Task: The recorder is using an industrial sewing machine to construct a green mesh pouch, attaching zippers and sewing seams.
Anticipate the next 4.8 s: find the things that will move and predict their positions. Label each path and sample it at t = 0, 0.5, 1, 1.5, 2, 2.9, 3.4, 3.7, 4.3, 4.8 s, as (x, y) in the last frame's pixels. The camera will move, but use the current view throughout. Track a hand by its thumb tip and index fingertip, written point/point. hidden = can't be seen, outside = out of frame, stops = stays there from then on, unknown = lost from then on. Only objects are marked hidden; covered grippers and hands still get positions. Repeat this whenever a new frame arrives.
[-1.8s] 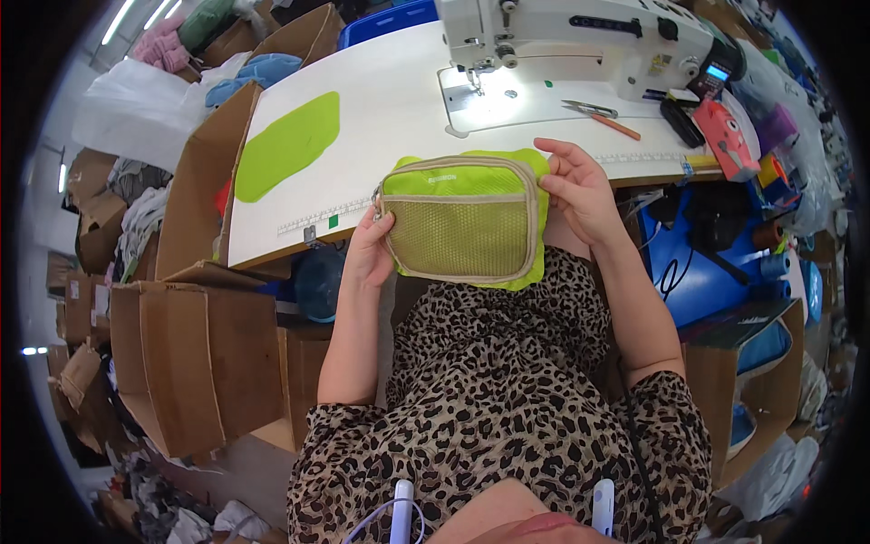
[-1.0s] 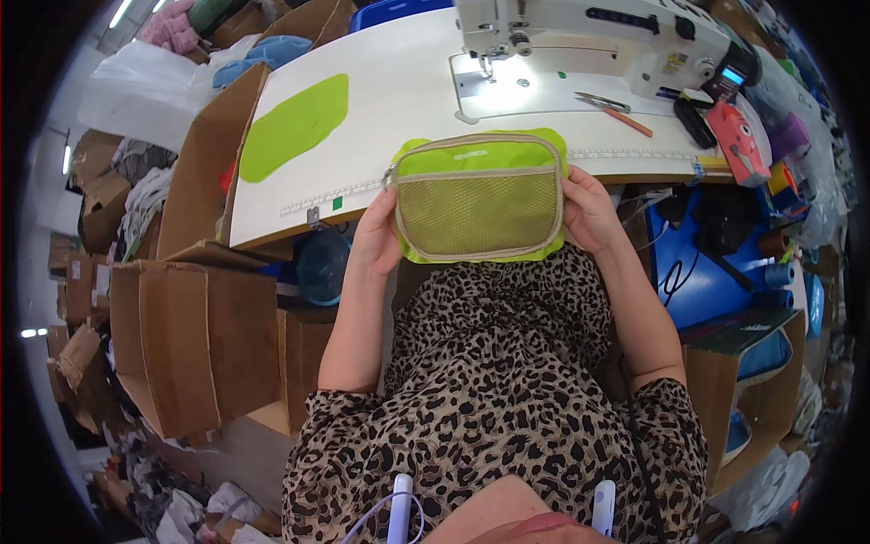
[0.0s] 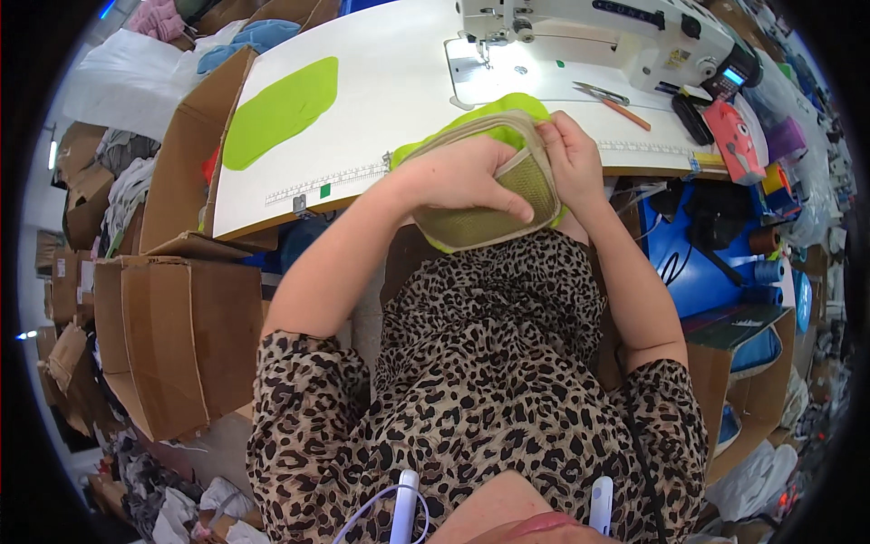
green mesh pouch with green backing: (496, 190) (505, 205) (501, 212) (492, 156) (511, 153) (508, 120) (496, 123) (481, 123) (441, 138) (445, 122)
left hand: (523, 213)/(512, 194) (501, 209)/(519, 189) (499, 224)/(521, 207) (464, 116)/(462, 89) (419, 118)/(434, 120) (400, 79)/(426, 81) (410, 102)/(412, 111) (394, 106)/(394, 114) (366, 110)/(371, 119) (381, 117)/(367, 92)
right hand: (544, 121)/(544, 134) (555, 137)/(541, 158) (554, 163)/(549, 181) (578, 120)/(555, 110) (595, 135)/(580, 141) (576, 89)/(561, 91) (570, 86)/(557, 93) (553, 90)/(544, 98) (529, 120)/(526, 106) (514, 138)/(538, 71)

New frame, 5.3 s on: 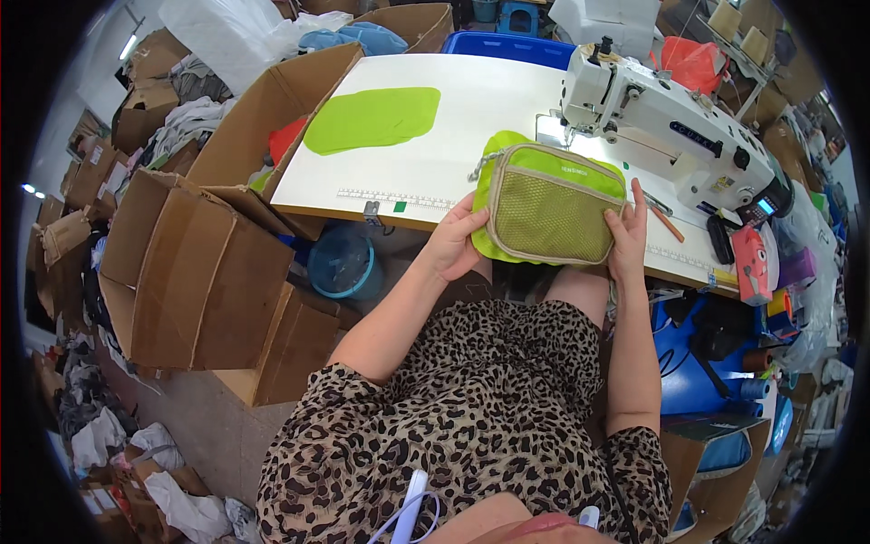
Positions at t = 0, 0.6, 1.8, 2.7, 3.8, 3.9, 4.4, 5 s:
green mesh pouch with green backing: (552, 204) (538, 260) (572, 249) (535, 226) (548, 215) (550, 212) (555, 207) (469, 49)
left hand: (488, 208)/(501, 185) (520, 211)/(537, 218) (538, 225)/(548, 237) (460, 177)/(484, 179) (472, 161)/(499, 160) (477, 156)/(504, 156) (506, 165)/(520, 169) (423, 6)/(442, 11)
right hand: (606, 211)/(633, 180) (558, 269)/(539, 241) (546, 288)/(547, 287) (616, 219)/(599, 205) (631, 194)/(611, 185) (629, 192)/(607, 185) (623, 187)/(602, 181) (611, 186)/(607, 184)

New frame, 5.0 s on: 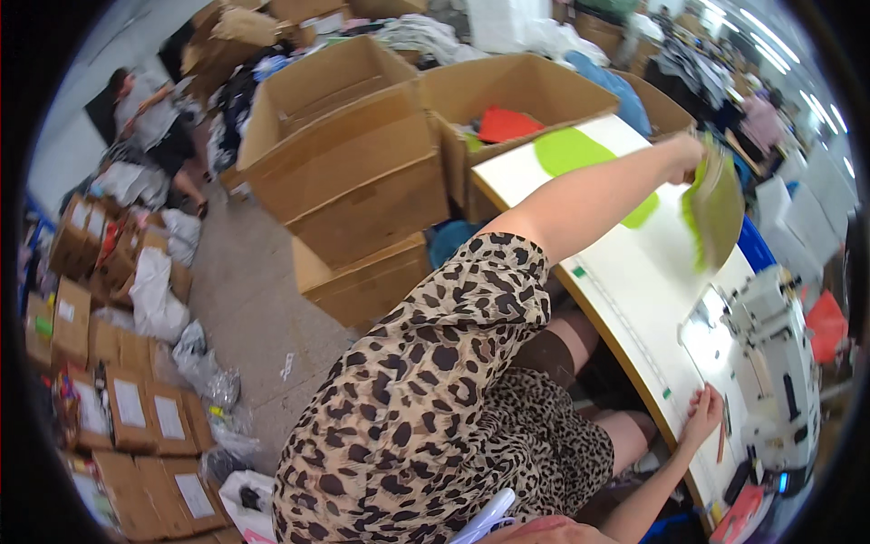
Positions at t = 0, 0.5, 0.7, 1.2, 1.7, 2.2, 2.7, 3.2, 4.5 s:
green fabric panel: (578, 155) (604, 172) (603, 170) (597, 166) (606, 159) (659, 313) (674, 337) (676, 315) (676, 315)
green mesh pouch with blue lining: outside outside outside outside outside outside hidden (682, 488) (595, 462)
left hand: (713, 144)/(720, 161) (645, 212)/(630, 191) (619, 204)/(607, 198) (602, 179)/(588, 164) (625, 163)/(615, 160) (634, 337)/(643, 331) (654, 346)/(666, 343) (668, 465)/(697, 448) (594, 427)/(593, 425)
right hand: (707, 390)/(705, 385) (701, 403)/(699, 399) (698, 400)/(696, 396) (693, 388)/(694, 384) (752, 505)/(755, 503) outside unknown

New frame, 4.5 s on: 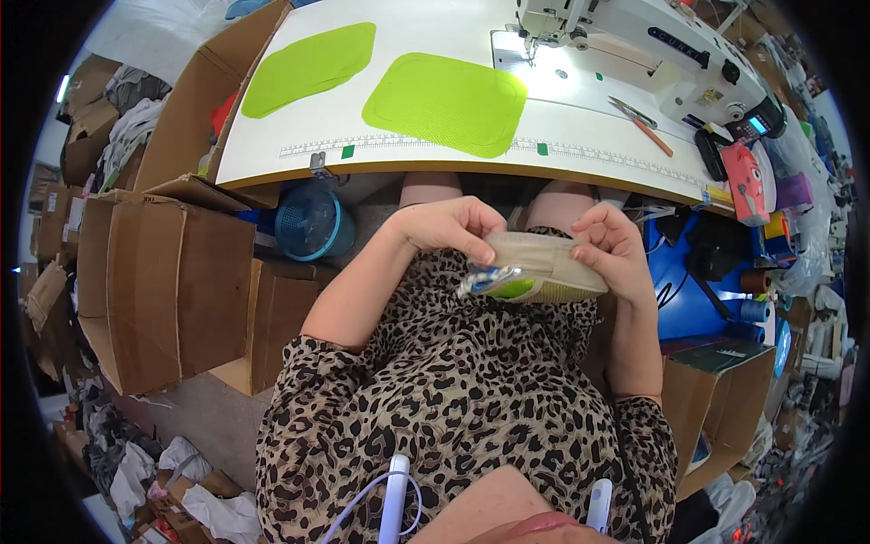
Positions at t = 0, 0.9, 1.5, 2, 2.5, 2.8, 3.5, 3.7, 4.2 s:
green mesh pouch with blue lining: (537, 268) (534, 260) (531, 254) (581, 203) (570, 206) (571, 213) (543, 257) (538, 256) (532, 255)
left hand: (487, 267)/(490, 259) (531, 238)/(530, 241) (506, 184)/(532, 208) (505, 190)/(533, 160) (499, 208)/(525, 166) (503, 215)/(527, 179) (536, 257)/(543, 230) (533, 249)/(530, 237) (529, 246)/(528, 239)
right hand: (571, 254)/(573, 231) (564, 232)/(560, 217) (599, 226)/(595, 180) (647, 183)/(629, 158) (637, 180)/(623, 160) (636, 180)/(623, 161) (569, 236)/(559, 208) (567, 241)/(560, 219) (546, 256)/(551, 234)

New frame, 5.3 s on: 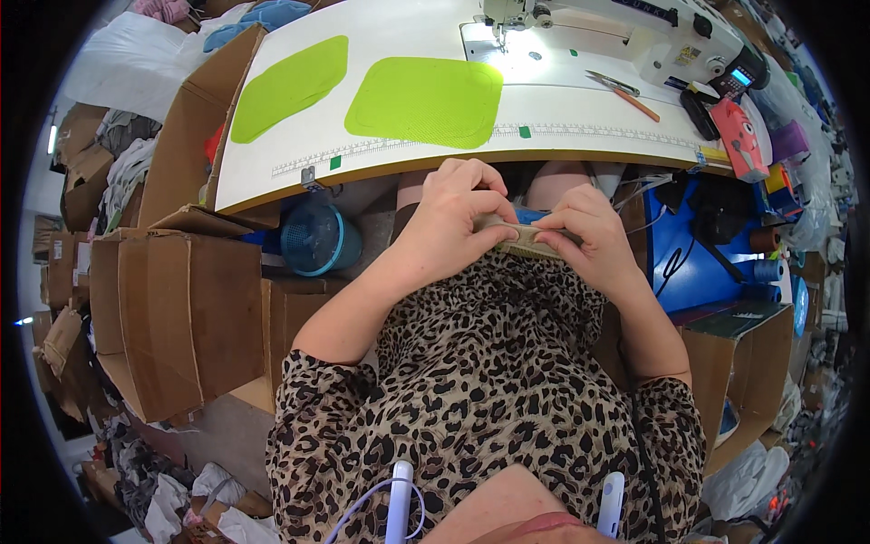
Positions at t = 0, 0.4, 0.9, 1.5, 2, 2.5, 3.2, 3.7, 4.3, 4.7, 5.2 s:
green mesh pouch with blue lining: (525, 237) (525, 248) (521, 253) (518, 252) (523, 221) (497, 225) (424, 120) (427, 150) stops
left hand: (505, 229)/(506, 217) (513, 226)/(509, 219) (513, 226)/(509, 232) (511, 224)/(509, 233) (497, 264)/(499, 250) (472, 248)/(471, 242) (488, 104)/(479, 101) (485, 112)/(474, 111) (487, 115)/(473, 109) (487, 116)/(473, 110) (487, 122)/(479, 114)
right hand: (543, 236)/(546, 225) (544, 232)/(549, 223) (542, 235)/(544, 232) (534, 234)/(535, 236) (534, 268)/(543, 255) (515, 258)/(522, 246) (485, 148)/(482, 132) (508, 155)/(501, 147) (512, 167)/(502, 148) stops

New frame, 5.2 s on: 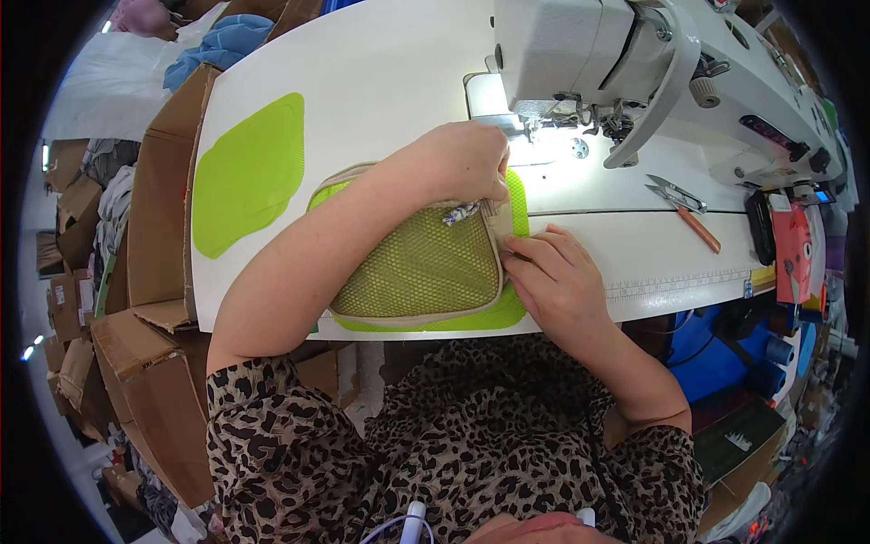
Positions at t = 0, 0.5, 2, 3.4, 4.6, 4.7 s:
green fabric panel: (476, 318) (464, 320) (461, 291) (458, 253) (518, 237) (517, 236)
green mesh pouch with blue lining: (419, 253) (416, 253) (421, 225) (425, 187) (400, 167) (399, 167)
left hand: (494, 200)/(487, 180) (491, 191)/(476, 166) (496, 156)/(488, 127) (512, 91)/(519, 87) (490, 259)/(529, 207) (487, 258)/(524, 205)
right hand: (517, 277)/(511, 260) (527, 280)/(512, 255) (537, 248)/(520, 227) (547, 209)/(537, 195) (549, 219)/(537, 202) (548, 219)/(535, 201)

